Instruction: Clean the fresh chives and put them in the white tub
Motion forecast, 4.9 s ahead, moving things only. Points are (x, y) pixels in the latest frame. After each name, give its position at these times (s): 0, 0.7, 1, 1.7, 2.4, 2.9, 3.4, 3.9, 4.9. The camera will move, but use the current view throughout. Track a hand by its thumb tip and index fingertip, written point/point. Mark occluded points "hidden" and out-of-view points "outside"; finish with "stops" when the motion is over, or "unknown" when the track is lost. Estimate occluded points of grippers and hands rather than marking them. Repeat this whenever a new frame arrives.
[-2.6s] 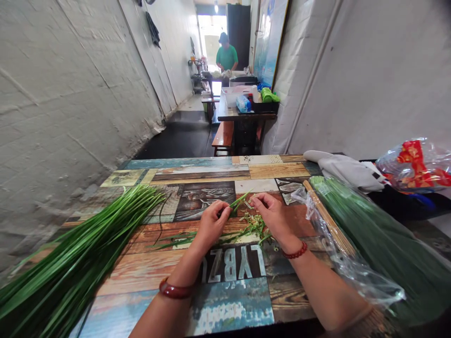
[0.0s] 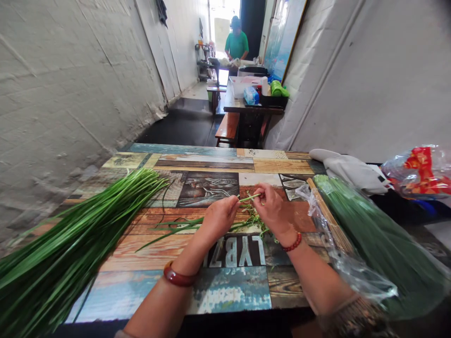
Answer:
few loose chive stalks: (211, 217) (210, 216) (208, 216) (205, 212) (176, 201) (198, 204) (210, 214) (205, 211) (201, 211)
left hand: (239, 204)/(235, 213) (238, 204)/(233, 213) (238, 203)/(234, 212) (234, 201)/(232, 207) (198, 184)/(199, 184) (222, 192)/(225, 194) (235, 202)/(228, 210) (230, 198)/(224, 203) (222, 194)/(218, 202)
right hand: (259, 198)/(254, 189) (253, 199)/(253, 201) (254, 199)/(251, 199) (256, 196)/(257, 185) (232, 228)/(234, 227) (248, 206)/(243, 206) (257, 193)/(256, 199) (243, 214)/(246, 213) (260, 195)/(257, 197)

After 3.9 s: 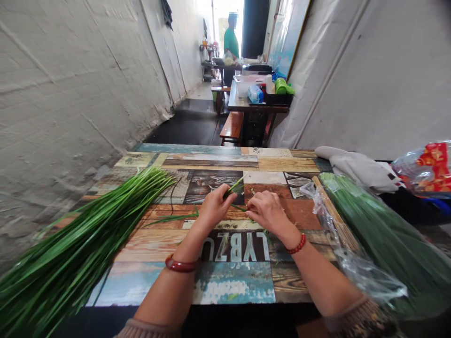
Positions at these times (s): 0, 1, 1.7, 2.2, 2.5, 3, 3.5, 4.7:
few loose chive stalks: (210, 207) (206, 207) (215, 212) (218, 200) (217, 202) (212, 203) (210, 202) (198, 173)
left hand: (234, 195)/(229, 200) (226, 191)/(222, 198) (243, 202)/(237, 209) (224, 183)/(225, 188) (209, 178)/(209, 179) (191, 175)/(193, 178) (182, 175)/(183, 179) (209, 175)/(205, 175)
right hand: (247, 211)/(250, 209) (263, 192)/(260, 193) (257, 195)/(252, 193) (260, 192)/(258, 191) (247, 204)/(232, 197) (241, 205)/(223, 222) (244, 220)/(236, 221) (251, 196)/(247, 188)

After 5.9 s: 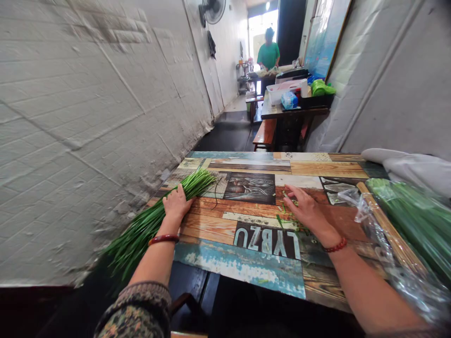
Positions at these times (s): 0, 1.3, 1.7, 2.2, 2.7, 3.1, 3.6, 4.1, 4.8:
left hand: (194, 196)/(180, 186) (231, 208)/(231, 213) (257, 196)/(256, 200) (268, 192)/(266, 189) (223, 210)/(222, 212) (202, 198)/(200, 196) (263, 193)/(269, 189) (260, 184)/(261, 182) unknown
right hand: (286, 199)/(284, 187) (287, 198)/(285, 184) (287, 195)/(279, 190) (291, 198)/(289, 200) (304, 188)/(300, 183) (299, 191)/(295, 186) (307, 190)/(299, 184) (296, 191)/(288, 187) (353, 196)/(344, 188)

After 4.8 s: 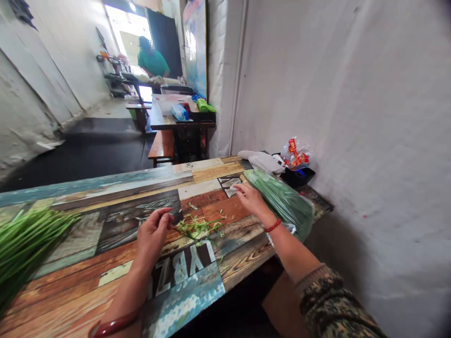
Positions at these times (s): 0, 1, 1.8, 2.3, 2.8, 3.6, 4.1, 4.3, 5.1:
bundle of bamboo skewers: (246, 181) (249, 196) (280, 175) (265, 181) stops
clear plastic bag of chives: (282, 202) (282, 202) (282, 202) (278, 209) (258, 213) (223, 234) (225, 232) (219, 239) (238, 225)
right hand: (238, 192)/(232, 188) (251, 203)/(252, 195) (291, 185)/(286, 174) (268, 202)/(273, 186) (254, 201)/(251, 191) (241, 210)/(231, 209) (188, 226)/(185, 208) (200, 217)/(199, 199) (225, 227)/(220, 215)

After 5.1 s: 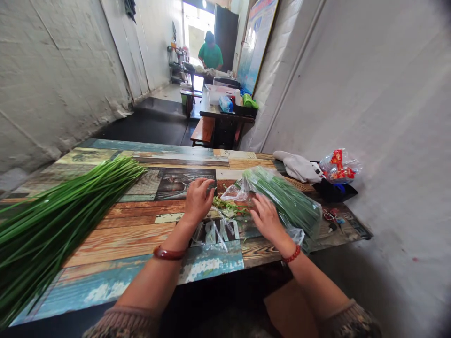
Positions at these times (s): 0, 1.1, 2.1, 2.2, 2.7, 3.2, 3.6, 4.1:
clear plastic bag of chives: (280, 207) (295, 201) (299, 204) (299, 204) (310, 205) stops
left hand: (213, 189)/(215, 183) (251, 176)/(252, 172) (247, 177)/(246, 182) (247, 175)/(246, 180) (253, 172)/(252, 175) (251, 173)/(251, 177) stops
right hand: (253, 211)/(250, 199) (256, 187)/(255, 176) (261, 197)/(261, 182) (257, 199)/(259, 181) (264, 187)/(263, 178) (260, 190)/(261, 179) (256, 188)/(258, 175) (256, 186)/(256, 179)

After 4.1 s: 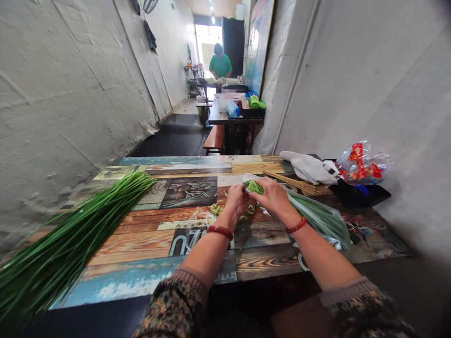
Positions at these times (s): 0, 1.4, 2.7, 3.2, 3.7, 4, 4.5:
clear plastic bag of chives: (310, 218) (312, 228) (314, 221) stops
banded bunch of chives: (293, 206) (193, 192) (184, 209) stops
left hand: (249, 182)/(249, 186) (154, 157)/(189, 158) (210, 191)/(210, 181) (219, 216)/(217, 197) (219, 216)/(217, 197) (219, 216)/(218, 197) (220, 221)/(220, 201)
right hand: (252, 193)/(253, 185) (261, 202)/(256, 190) (240, 184)/(236, 182) (232, 199)/(230, 194) (232, 197)/(230, 196) (233, 196)/(233, 199) (238, 191)/(237, 195)

